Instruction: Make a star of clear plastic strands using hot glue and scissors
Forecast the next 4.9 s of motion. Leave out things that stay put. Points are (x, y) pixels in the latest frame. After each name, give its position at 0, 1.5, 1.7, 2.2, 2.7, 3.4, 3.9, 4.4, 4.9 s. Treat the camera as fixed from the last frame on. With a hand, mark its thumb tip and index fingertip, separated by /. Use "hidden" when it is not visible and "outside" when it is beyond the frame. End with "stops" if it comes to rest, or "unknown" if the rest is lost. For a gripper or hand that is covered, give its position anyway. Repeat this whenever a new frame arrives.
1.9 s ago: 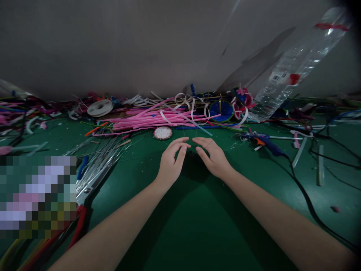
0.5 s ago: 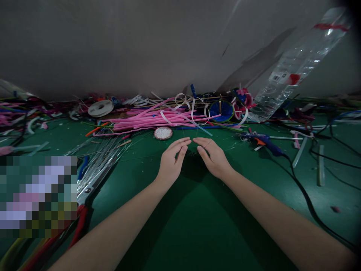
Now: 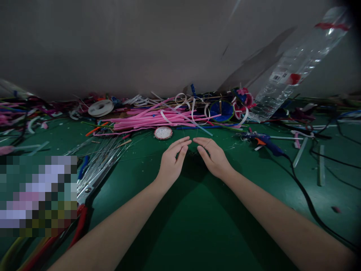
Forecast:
right hand: (200, 149)/(192, 140) (199, 150)/(191, 140) (199, 149)/(192, 140) (200, 149)/(196, 138) (202, 147)/(198, 146) stops

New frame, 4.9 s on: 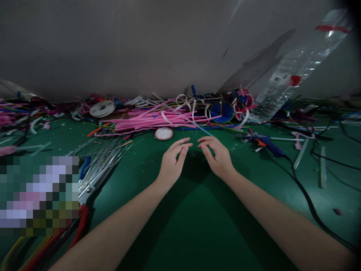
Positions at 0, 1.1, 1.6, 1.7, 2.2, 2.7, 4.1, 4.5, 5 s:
right hand: (204, 147)/(198, 148) (197, 154)/(193, 140) (197, 154)/(193, 141) (197, 154)/(193, 140) (198, 153)/(193, 140) (199, 152)/(192, 141) (206, 147)/(204, 145) (206, 146)/(201, 147) (206, 146)/(198, 146)

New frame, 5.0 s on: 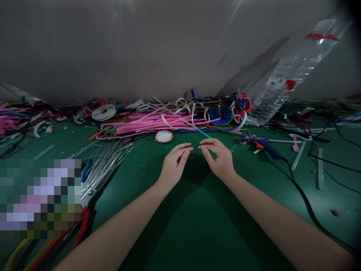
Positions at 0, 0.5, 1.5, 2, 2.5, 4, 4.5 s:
left hand: (189, 151)/(196, 149) (189, 151)/(196, 149) (188, 152)/(195, 149) (189, 152)/(195, 150) (190, 152)/(195, 150) (191, 158)/(196, 150) (194, 159)/(196, 150)
right hand: (205, 149)/(197, 148) (204, 149)/(197, 149) (198, 153)/(194, 147) stops

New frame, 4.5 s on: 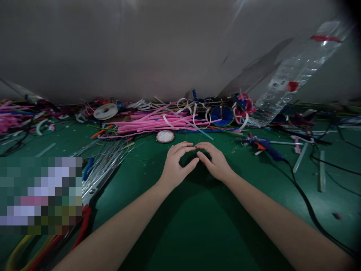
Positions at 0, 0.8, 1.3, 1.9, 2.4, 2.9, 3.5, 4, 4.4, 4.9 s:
left hand: (196, 159)/(197, 150) (177, 147)/(186, 148) (181, 148)/(192, 150) stops

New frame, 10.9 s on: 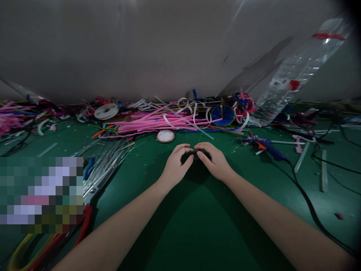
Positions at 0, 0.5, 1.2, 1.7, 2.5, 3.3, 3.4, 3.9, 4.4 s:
left hand: (193, 156)/(195, 152) (191, 159)/(189, 157) (192, 156)/(191, 157) (192, 157)/(191, 157) (193, 156)/(194, 156) (185, 159)/(191, 158) (185, 159)/(191, 158) (186, 157)/(192, 158) (186, 156)/(192, 158)

